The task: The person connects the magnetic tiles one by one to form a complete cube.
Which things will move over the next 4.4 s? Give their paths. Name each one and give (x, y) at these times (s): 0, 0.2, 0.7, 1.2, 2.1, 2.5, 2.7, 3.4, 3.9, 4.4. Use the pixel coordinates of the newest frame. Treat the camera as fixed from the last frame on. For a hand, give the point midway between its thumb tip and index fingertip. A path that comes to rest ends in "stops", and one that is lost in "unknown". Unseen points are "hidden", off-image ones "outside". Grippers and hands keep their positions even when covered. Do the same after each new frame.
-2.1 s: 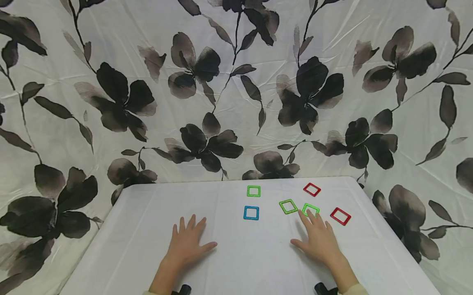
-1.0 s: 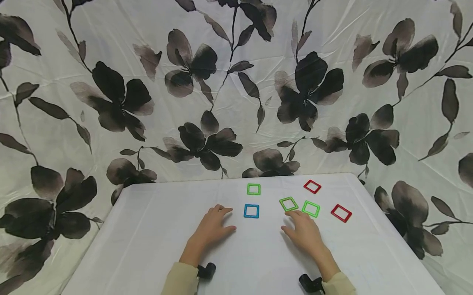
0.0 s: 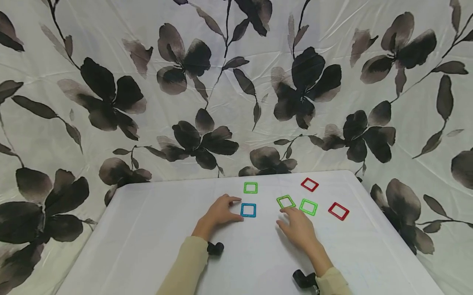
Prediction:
blue square magnetic tile: (248, 210) (249, 210) (246, 212) (237, 224) (237, 228) stops
left hand: (236, 208) (238, 209) (235, 211) (227, 223) (225, 228) stops
right hand: (271, 214) (272, 212) (271, 203) (267, 202) (258, 191) (251, 185) (249, 185) (248, 186) (246, 185) (243, 187)

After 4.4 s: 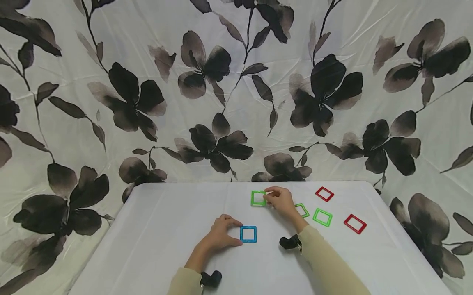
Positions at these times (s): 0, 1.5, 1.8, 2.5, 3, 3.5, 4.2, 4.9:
green square magnetic tile: (259, 198) (250, 218) (250, 220) (249, 220) (249, 221) (246, 220) (246, 221) (248, 225)
left hand: (236, 232) (237, 231) (236, 230) (236, 230) (235, 225) (234, 222) (235, 223) (240, 231)
right hand: (256, 192) (250, 214) (249, 215) (248, 215) (248, 216) (245, 213) stops

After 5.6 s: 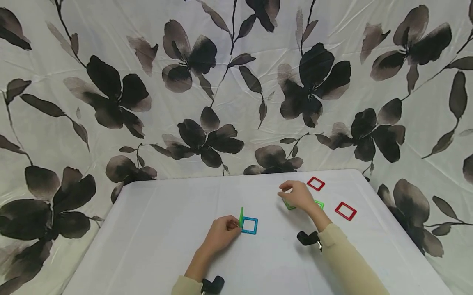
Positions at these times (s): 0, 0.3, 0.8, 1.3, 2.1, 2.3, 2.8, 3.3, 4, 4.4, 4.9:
green square magnetic tile with red back: (290, 203) (290, 203) (292, 201) (291, 200) (283, 201) (278, 204) (264, 208) (254, 208) (250, 212) stops
left hand: (234, 225) (235, 226) (236, 226) (236, 226) (236, 225) (236, 225) (235, 226) (235, 225) (235, 226) (235, 223) (236, 207)
right hand: (271, 190) (290, 193) (289, 202) (286, 202) (279, 198) (275, 200) (261, 204) (253, 205) (249, 209) stops

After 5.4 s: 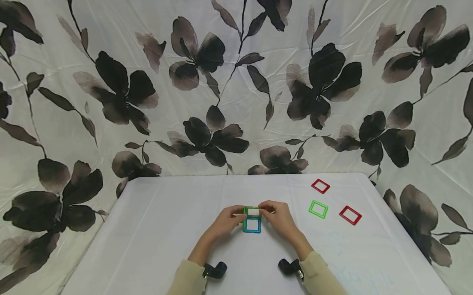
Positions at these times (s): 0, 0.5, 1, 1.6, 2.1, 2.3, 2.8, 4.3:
green square magnetic tile: (245, 220) (245, 224) (248, 230) (252, 233) stops
left hand: (240, 210) (237, 211) (237, 217) (239, 222) stops
right hand: (251, 208) (250, 208) (246, 208) (243, 208) (254, 206) (271, 202) (309, 199) (310, 207)

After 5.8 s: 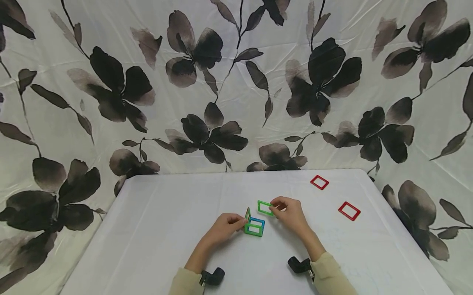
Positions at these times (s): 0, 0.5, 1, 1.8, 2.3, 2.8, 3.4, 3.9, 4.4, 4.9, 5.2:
green square magnetic tile with red back: (248, 216) (248, 216) (247, 217) (247, 217) (247, 218) (247, 218) (247, 222) (247, 223) (249, 228) stops
green square magnetic tile: (265, 208) (259, 211) (256, 213) (255, 214) (256, 213) (255, 214) (253, 213) (253, 214) (250, 215) stops
left hand: (240, 221) (240, 221) (240, 221) (240, 221) (241, 221) (241, 213) (238, 208) (240, 208) (238, 214) stops
right hand: (263, 206) (258, 209) (256, 210) (255, 211) (255, 211) (254, 210) (251, 206) (255, 218) (257, 219) (277, 211) (311, 205)

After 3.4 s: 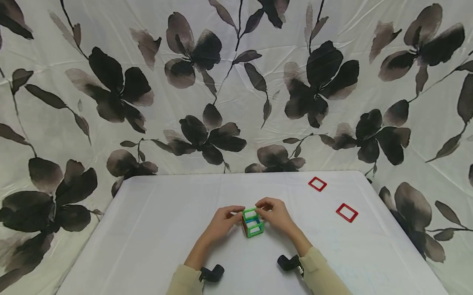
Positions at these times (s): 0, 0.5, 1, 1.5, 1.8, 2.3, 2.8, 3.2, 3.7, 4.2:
red square magnetic tile: (347, 212) (347, 212) (347, 212) (347, 212) (347, 212) (347, 212) (347, 213) (346, 213) (346, 210) (326, 204)
left hand: (236, 209) (238, 210) (236, 216) (236, 218) stops
right hand: (249, 207) (253, 219) (255, 221) (275, 212) (309, 207) (344, 205) (341, 211) (342, 212) (341, 209) (323, 198)

